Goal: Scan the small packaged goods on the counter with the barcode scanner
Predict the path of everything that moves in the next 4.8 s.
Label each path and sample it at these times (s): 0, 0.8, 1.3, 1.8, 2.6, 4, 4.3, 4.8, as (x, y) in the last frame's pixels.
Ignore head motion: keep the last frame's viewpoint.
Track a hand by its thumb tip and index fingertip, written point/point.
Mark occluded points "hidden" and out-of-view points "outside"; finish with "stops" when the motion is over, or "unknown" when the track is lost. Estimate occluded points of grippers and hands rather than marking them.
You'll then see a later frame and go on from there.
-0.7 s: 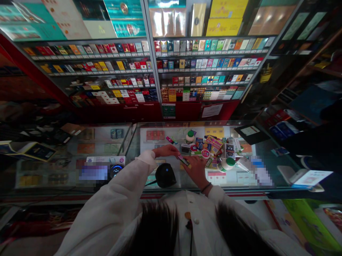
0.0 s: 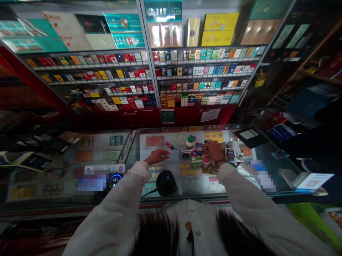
pink gum pack: (170, 146) (170, 146) (168, 146) (165, 151) (182, 150) (186, 158) (183, 165) (180, 167)
left hand: (169, 157)/(169, 154) (164, 161)/(164, 156) (164, 152)/(171, 145) (164, 154)/(164, 153) (180, 148)/(175, 155) (182, 156)/(182, 154) (179, 163)/(181, 160) (177, 165)/(179, 162)
right hand: (204, 148)/(203, 148) (178, 185)/(173, 170) (189, 166)/(189, 159) (190, 167)/(188, 162) (188, 151)/(186, 146) (190, 164)/(188, 157) (187, 172)/(184, 166) (184, 175)/(181, 171)

